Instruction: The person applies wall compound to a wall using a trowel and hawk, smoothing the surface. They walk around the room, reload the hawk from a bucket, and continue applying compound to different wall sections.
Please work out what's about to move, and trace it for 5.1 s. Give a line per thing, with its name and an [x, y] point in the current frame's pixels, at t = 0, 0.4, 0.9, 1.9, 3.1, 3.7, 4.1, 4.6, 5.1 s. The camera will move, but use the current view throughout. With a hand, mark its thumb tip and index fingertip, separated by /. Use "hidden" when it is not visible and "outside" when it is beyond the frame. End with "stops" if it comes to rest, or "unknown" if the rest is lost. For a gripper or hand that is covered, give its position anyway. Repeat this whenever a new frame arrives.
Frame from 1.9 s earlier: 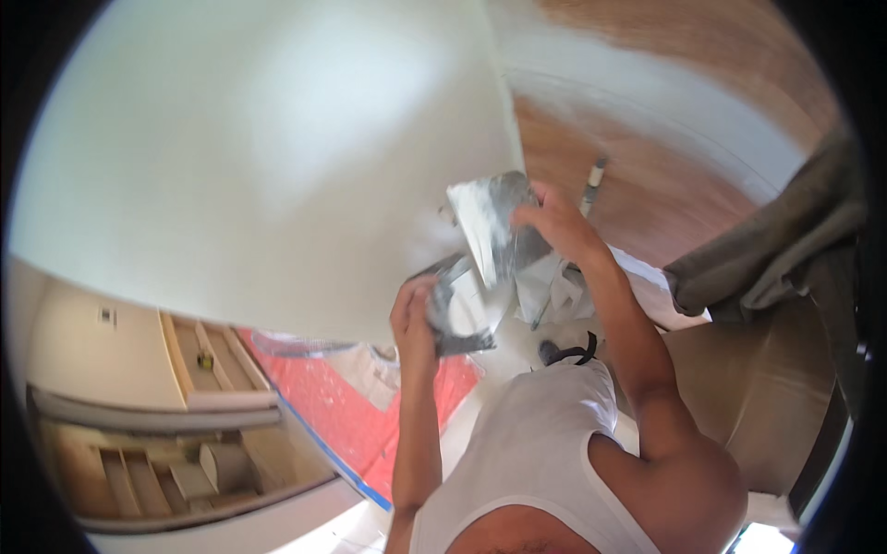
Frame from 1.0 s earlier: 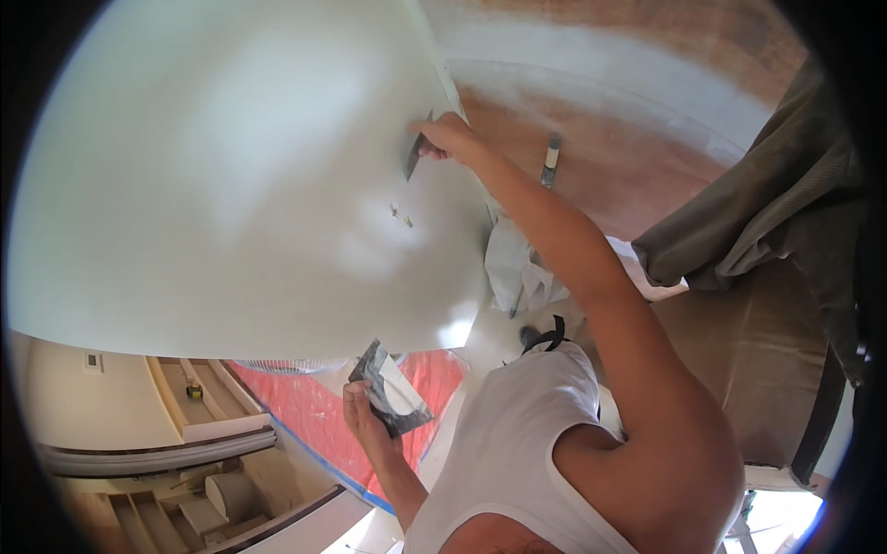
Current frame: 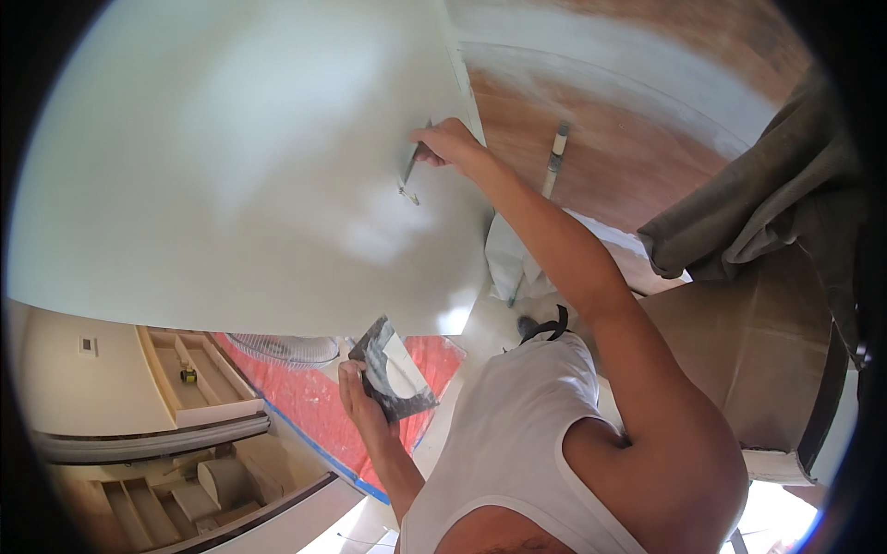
wide metal scraper blade with a lump of putty: [394, 370] [382, 338] [339, 333] [347, 367] [361, 388] [355, 401] [369, 382] [399, 352] [378, 361]
metal scraper blade with a white-coated edge: [414, 157] [435, 176] [453, 184] [459, 127] [461, 176] [422, 154] [473, 177] [503, 288] [437, 338]
left hand: [348, 368]/[364, 369] [346, 337]/[356, 321] [302, 335]/[308, 323] [315, 363]/[326, 343] [325, 385]/[338, 379] [325, 403]/[338, 390] [330, 376]/[347, 372] [359, 346]/[374, 348] [336, 353]/[353, 353]
right hand: [413, 138]/[416, 149] [444, 197]/[442, 194] [462, 212]/[459, 198] [469, 118]/[472, 124] [465, 175]/[467, 181] [421, 136]/[428, 143] [490, 174]/[492, 178] [506, 293]/[510, 278] [474, 357]/[438, 347]

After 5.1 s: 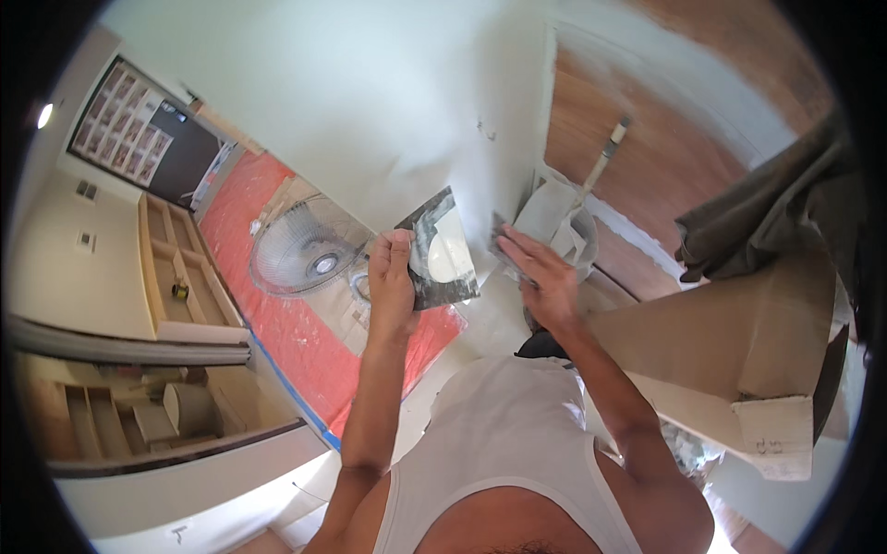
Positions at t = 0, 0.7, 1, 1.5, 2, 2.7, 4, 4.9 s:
wide metal scraper blade with a lump of putty: [438, 251] [404, 240] [400, 257] [398, 275] [404, 272] [429, 242] [412, 289] [362, 367]
metal scraper blade with a white-coated edge: [500, 241] [535, 169] [555, 117] [522, 110] [537, 101] [521, 186] [542, 260] [419, 423]
left hand: [399, 232]/[414, 238] [371, 217]/[379, 226] [362, 234]/[371, 248] [357, 259]/[368, 269] [365, 253]/[376, 261] [399, 229]/[415, 222] [374, 274]/[392, 272] [314, 416]/[319, 405]
right hand: [526, 272]/[503, 245] [555, 190]/[548, 173] [571, 114]/[568, 113] [533, 99]/[532, 101] [550, 93]/[551, 94] [519, 195]/[518, 173] [553, 260]/[558, 243] [373, 390]/[398, 403]

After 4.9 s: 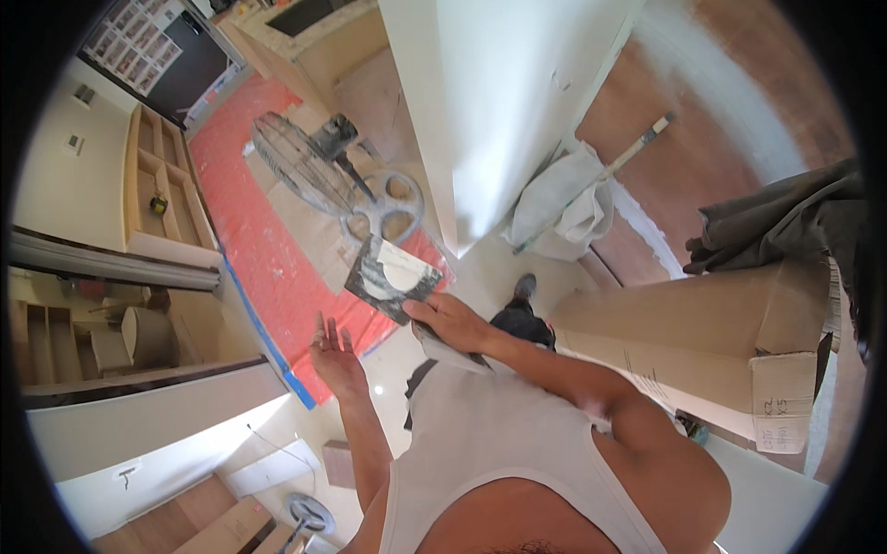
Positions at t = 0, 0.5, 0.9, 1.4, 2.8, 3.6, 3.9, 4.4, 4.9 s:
wide metal scraper blade with a lump of putty: [394, 278] [365, 303] [370, 297] [389, 284] [422, 302] [394, 276] [443, 251] [349, 325] [317, 385]
metal scraper blade with a white-coated edge: [449, 350] [434, 363] [435, 351] [477, 336] [484, 259] [382, 209] [459, 187] [372, 274] [334, 353]
left hand: [313, 337]/[320, 326] [323, 345]/[328, 332] [340, 337]/[346, 328] [348, 324]/[375, 300] [376, 295]/[403, 284] [350, 254]/[376, 234] [411, 213]/[441, 210] [329, 278]/[372, 302] [300, 350]/[334, 365]
right hand: [406, 304]/[423, 326] [382, 327]/[404, 347] [392, 323]/[409, 346] [415, 292]/[441, 325] [498, 241]/[478, 247] [503, 221]/[497, 249] [525, 210]/[522, 234] [448, 327]/[450, 318] [405, 399]/[400, 397]

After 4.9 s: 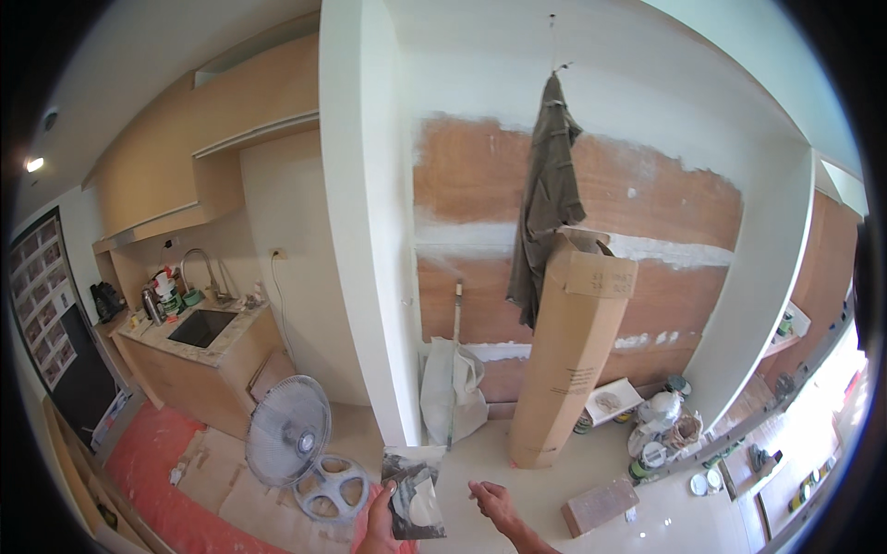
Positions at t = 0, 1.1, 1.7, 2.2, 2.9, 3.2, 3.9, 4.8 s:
wide metal scraper blade with a lump of putty: [416, 504] outside [523, 533] [629, 511] [744, 549] hidden hidden hidden
metal scraper blade with a white-coated edge: [412, 464] [631, 548] [555, 489] [664, 484] [767, 533] hidden hidden hidden
left hand: [388, 482]/[416, 479] outside [526, 499]/[540, 501] [645, 482]/[647, 491] [763, 524]/[754, 538] unknown
right hand: [473, 483]/[470, 498] outside outside outside unknown

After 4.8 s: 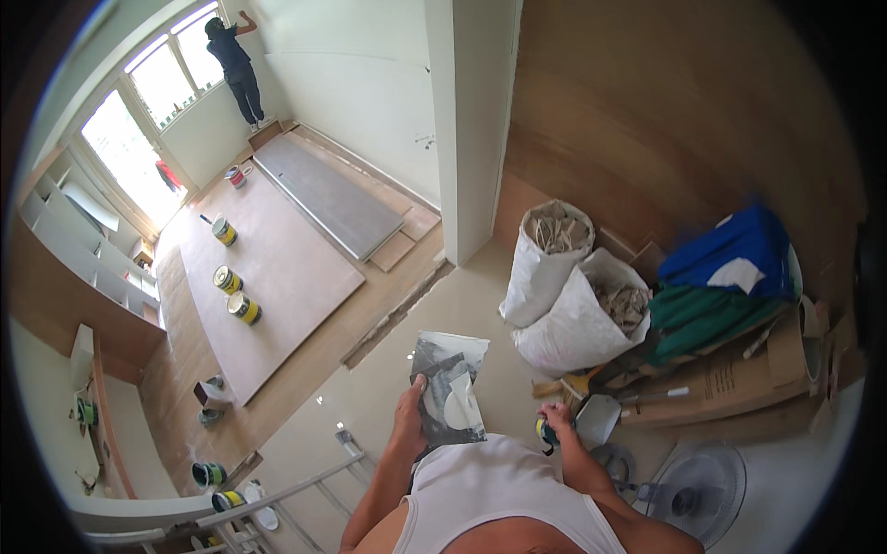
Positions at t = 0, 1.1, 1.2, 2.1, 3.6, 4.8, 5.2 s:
wide metal scraper blade with a lump of putty: [453, 406] [418, 226] [420, 217] [420, 198] [431, 225] [452, 233] [428, 224]
metal scraper blade with a white-coated edge: [449, 355] [394, 183] [398, 174] [394, 171] [450, 46] [485, 221] [458, 202]
left hand: [418, 377]/[440, 379] [375, 209]/[393, 201] [382, 201]/[400, 195] [402, 188]/[402, 191] [406, 207]/[406, 201] [422, 227]/[426, 226] [402, 234]/[405, 230]
right hand: [543, 403]/[542, 405] [487, 184]/[500, 176] [474, 146]/[490, 134] [443, 84]/[440, 77] [465, 45]/[461, 45] [490, 220]/[490, 219] [447, 209]/[432, 192]

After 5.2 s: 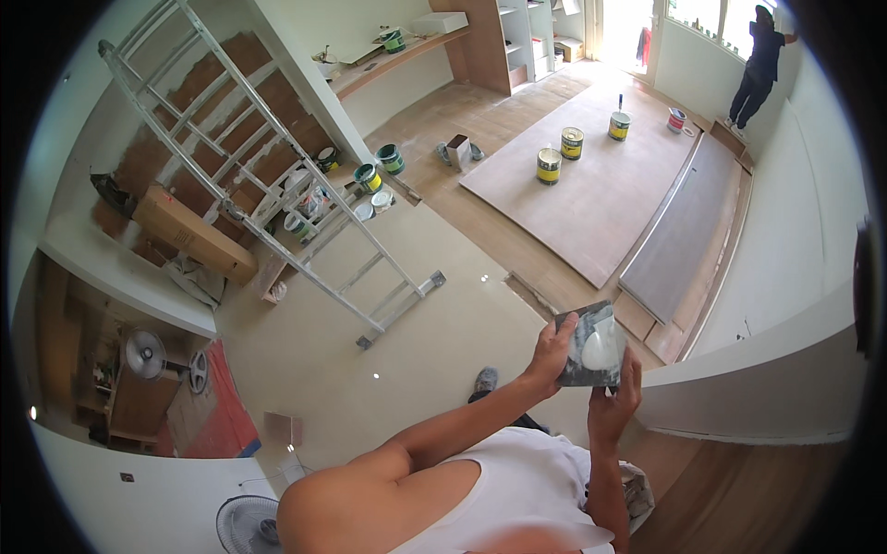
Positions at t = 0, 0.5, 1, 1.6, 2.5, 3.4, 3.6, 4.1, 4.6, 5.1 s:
wide metal scraper blade with a lump of putty: [592, 346] [566, 319] [546, 323] [411, 257] [363, 167] [323, 98] [319, 89] [324, 65] [326, 62] [335, 62]
metal scraper blade with a white-coated edge: [615, 384] [603, 331] [581, 276] [433, 222] [367, 142] [320, 90] [314, 81] [322, 61] stops
left hand: [573, 315]/[585, 319] [549, 283]/[563, 289] [545, 283]/[565, 284] [389, 232]/[410, 228] [349, 158]/[361, 140] [308, 99]/[316, 90] [306, 89]/[313, 82] [315, 64]/[320, 62] [311, 62]/[316, 62] [321, 60]/[320, 65]
right hand: [609, 369]/[628, 348] [596, 343]/[581, 326] [593, 305]/[586, 306] [588, 262]/[579, 271] [576, 274]/[576, 280] [514, 160]/[517, 166] [501, 148]/[503, 153] [429, 89]/[433, 95] [389, 80]/[394, 82] [383, 71]/[386, 72]

